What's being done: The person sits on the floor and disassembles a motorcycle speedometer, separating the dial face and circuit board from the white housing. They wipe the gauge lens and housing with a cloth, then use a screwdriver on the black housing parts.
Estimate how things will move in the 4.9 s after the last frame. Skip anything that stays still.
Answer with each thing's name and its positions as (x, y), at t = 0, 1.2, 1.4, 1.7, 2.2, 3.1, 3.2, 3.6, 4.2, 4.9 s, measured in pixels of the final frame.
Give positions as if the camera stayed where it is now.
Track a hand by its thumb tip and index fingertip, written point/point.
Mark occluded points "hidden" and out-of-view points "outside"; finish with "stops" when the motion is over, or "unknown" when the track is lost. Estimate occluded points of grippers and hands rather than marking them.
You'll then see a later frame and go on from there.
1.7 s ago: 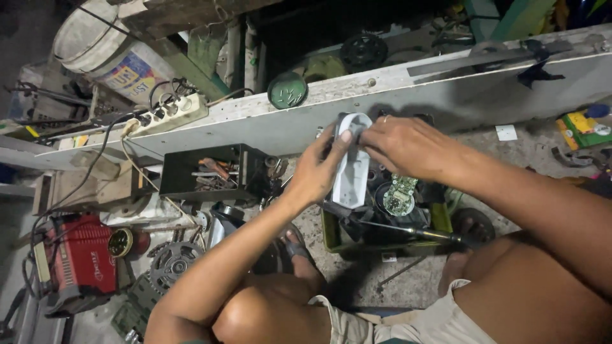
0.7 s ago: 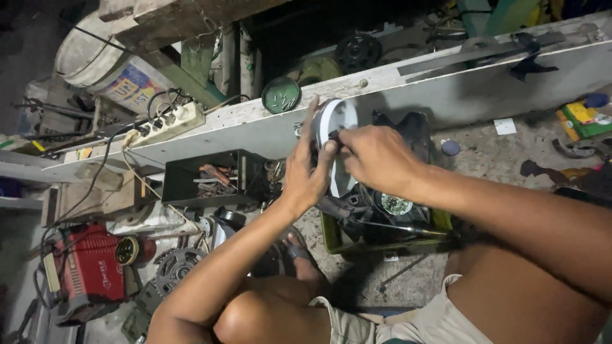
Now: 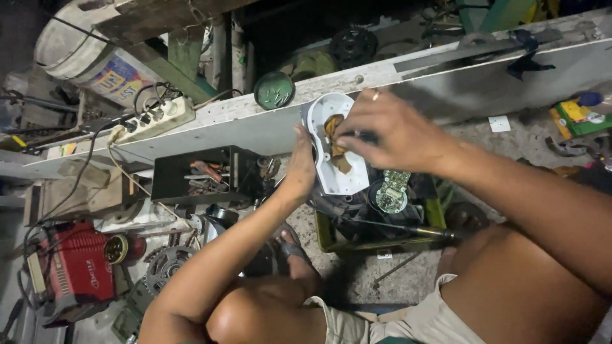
white speedometer housing: (338, 148) (339, 153) (328, 144) (321, 138) (327, 148) (333, 145) (340, 148) (363, 163) (345, 162) (328, 176)
gauge dial with circuit board: (393, 191) (393, 191) (393, 191) (393, 191) (386, 189) (383, 190) (387, 186) (389, 172) (354, 168) (334, 147)
small brown rag: (337, 143) (342, 139) (361, 167) (403, 185) (471, 214) stops
left hand: (313, 150)/(306, 127) (327, 138)/(320, 108) (314, 135)/(296, 108) (282, 124)/(304, 111) (287, 126)/(322, 118) (323, 149)/(309, 119) (336, 158)/(315, 118) (355, 175)/(348, 131) (329, 174)/(347, 147) (291, 132)/(331, 130)
right hand: (347, 135)/(342, 131) (357, 144)/(355, 139) (389, 169)/(385, 158) (468, 188)/(467, 174) (415, 188)/(404, 156) (404, 174)/(398, 158) (413, 163)/(409, 149) (410, 126)/(421, 125) (405, 137)/(370, 112) (393, 153)/(376, 112)

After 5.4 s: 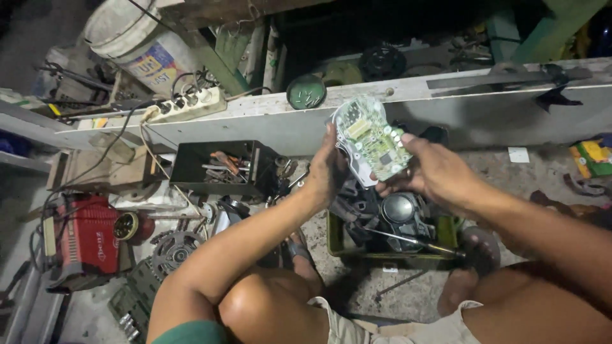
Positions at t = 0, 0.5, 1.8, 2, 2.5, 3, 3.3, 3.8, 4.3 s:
white speedometer housing: (352, 153) (343, 157) (344, 150) (349, 146) (348, 148) (350, 150) (358, 135) (360, 127) (365, 128)
gauge dial with circuit board: (371, 140) (358, 145) (360, 140) (363, 138) (362, 141) (363, 139) (383, 108) (386, 127) (393, 121)
left hand: (324, 114)/(346, 115) (311, 112)/(325, 117) (313, 122)/(328, 113) (319, 140)/(339, 117) (316, 127)/(343, 113) (309, 125)/(337, 106) (308, 128)/(332, 107) (338, 129)/(330, 94) (341, 126)/(334, 103)
right hand: (392, 128)/(380, 156) (386, 149)/(373, 161) (373, 173)/(388, 136) (373, 173)/(389, 136) (371, 176)/(393, 140) (375, 173)/(397, 135) (398, 161)/(418, 106) (416, 165)/(411, 127) (422, 161)/(423, 120)

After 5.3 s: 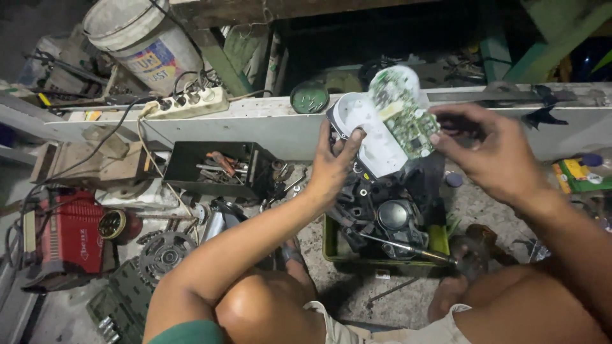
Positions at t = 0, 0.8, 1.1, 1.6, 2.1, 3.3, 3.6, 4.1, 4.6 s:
white speedometer housing: (368, 137) (364, 136) (358, 139) (364, 140) (361, 135) (387, 119) (436, 92) (435, 107) (429, 114)
gauge dial with circuit board: (404, 112) (384, 119) (382, 128) (389, 129) (390, 127) (393, 109) (443, 82) (440, 97) (433, 105)
left hand: (359, 137)/(332, 116) (367, 141)/(336, 114) (366, 146)/(343, 112) (373, 150)/(353, 113) (371, 146)/(347, 106) (374, 131)/(348, 98) (312, 200)/(321, 160) (327, 285)/(318, 249) (306, 272)/(309, 247)
right hand: (437, 145)/(433, 111) (395, 162)/(387, 146) (394, 160)/(398, 129) (397, 161)/(407, 124) (398, 161)/(404, 121) (416, 131)/(412, 119) (458, 122)/(451, 104) (456, 133)/(452, 114) (454, 139)/(450, 117)

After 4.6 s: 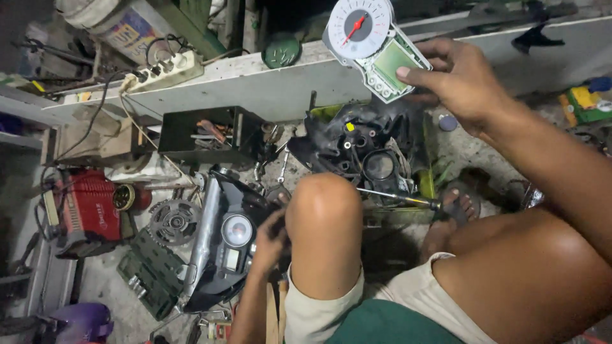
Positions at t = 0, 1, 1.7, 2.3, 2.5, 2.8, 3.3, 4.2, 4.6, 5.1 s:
white speedometer housing: (371, 55) (315, 111) (314, 113) (331, 125) (331, 126) (332, 129) (299, 125) (299, 125) (299, 125) hidden
gauge dial with circuit board: (374, 45) (307, 105) (309, 107) (330, 120) (330, 122) (331, 124) (302, 122) (302, 122) (302, 122) hidden
yellow speedometer cover with lens: (385, 173) (385, 173) (380, 180) (376, 155) (388, 123) (395, 90) (367, 85) (323, 96) (326, 100) (315, 83)
white cloth: hidden hidden hidden hidden hidden hidden hidden (318, 71) (330, 84) (326, 76)
left hand: (284, 234)/(287, 210) (290, 100)/(295, 83) (297, 102)/(298, 97) (308, 123)/(312, 126) (310, 126)/(314, 131) (315, 128)/(313, 140) (331, 52)/(359, 61) (306, 66)/(322, 61) (309, 69)/(326, 59) (300, 58)/(310, 45)
right hand: (406, 82)/(405, 58) (391, 79)/(384, 80) (391, 168)/(394, 158) (383, 157)/(384, 140) (399, 125)/(406, 114) (425, 98)/(430, 87) (407, 60)/(404, 52) (339, 81)/(324, 63) (339, 79)/(338, 84) (341, 87)/(338, 79)

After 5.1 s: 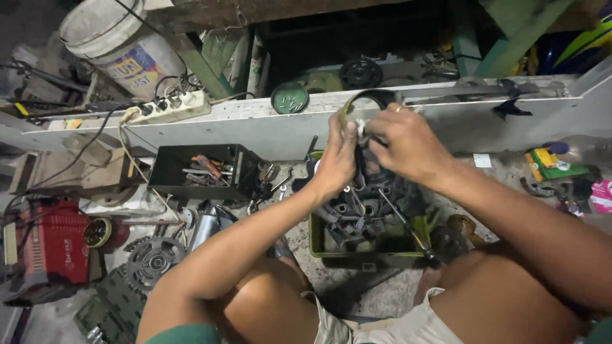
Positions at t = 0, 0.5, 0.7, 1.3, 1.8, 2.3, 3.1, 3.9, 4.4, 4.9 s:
yellow speedometer cover with lens: (367, 139) (371, 136) (369, 130) (373, 146) (372, 146) (369, 138) (355, 133) (324, 159) (321, 146) (345, 161)
white cloth: (361, 129) (371, 116) (357, 127) (361, 134) (365, 139) (378, 162) (421, 88) (339, 128) (350, 124) (357, 109)
left hand: (355, 116)/(353, 103) (359, 116)/(358, 104) (352, 112)/(352, 101) (356, 120)/(357, 113) (357, 121)/(362, 115) (359, 124)/(358, 113) (334, 120)/(346, 127) (295, 101)/(330, 107) (287, 88)/(339, 92) (327, 117)/(344, 138)
right hand: (374, 140)/(373, 133) (385, 115)/(386, 108) (370, 134)/(372, 127) (370, 148)/(365, 139) (374, 153)/(376, 145) (380, 140)/(378, 129) (438, 89)/(439, 70) (350, 209)/(330, 145) (347, 188)/(336, 142) (364, 129)/(364, 110)

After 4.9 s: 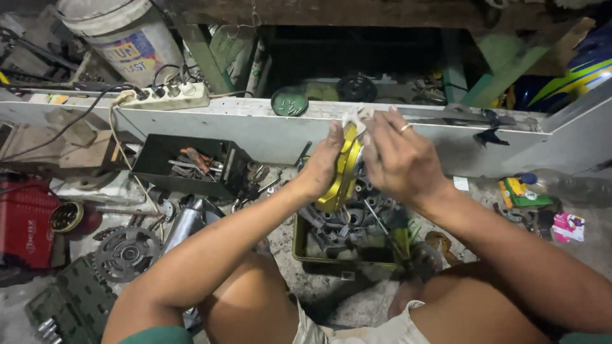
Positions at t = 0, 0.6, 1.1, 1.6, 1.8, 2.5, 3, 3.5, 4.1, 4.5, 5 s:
yellow speedometer cover with lens: (344, 167) (353, 166) (344, 161) (353, 157) (379, 151) (381, 145) (389, 144) (363, 147) (358, 139) (336, 123) (363, 132)
white cloth: (359, 119) (367, 124) (367, 123) (362, 131) (377, 123) (438, 108) (504, 99) (383, 145) (380, 145) (422, 143) (392, 131)
left hand: (332, 123)/(344, 147) (335, 141)/(372, 137) (331, 128)/(345, 114) (308, 105)/(331, 121) (347, 134)/(347, 132) (349, 151)/(347, 145) (347, 143)/(350, 138) (329, 125)/(340, 129) (330, 111)/(334, 108) (295, 105)/(306, 112) (325, 115)/(331, 101)
right hand: (364, 139)/(366, 121) (383, 140)/(366, 120) (379, 139)/(365, 128) (364, 135)/(364, 119) (382, 132)/(381, 117) (463, 91)/(467, 87) (528, 97)/(519, 74) (406, 183)/(379, 138) (390, 179)/(378, 140) (441, 131)/(449, 140) (405, 141)/(396, 118)

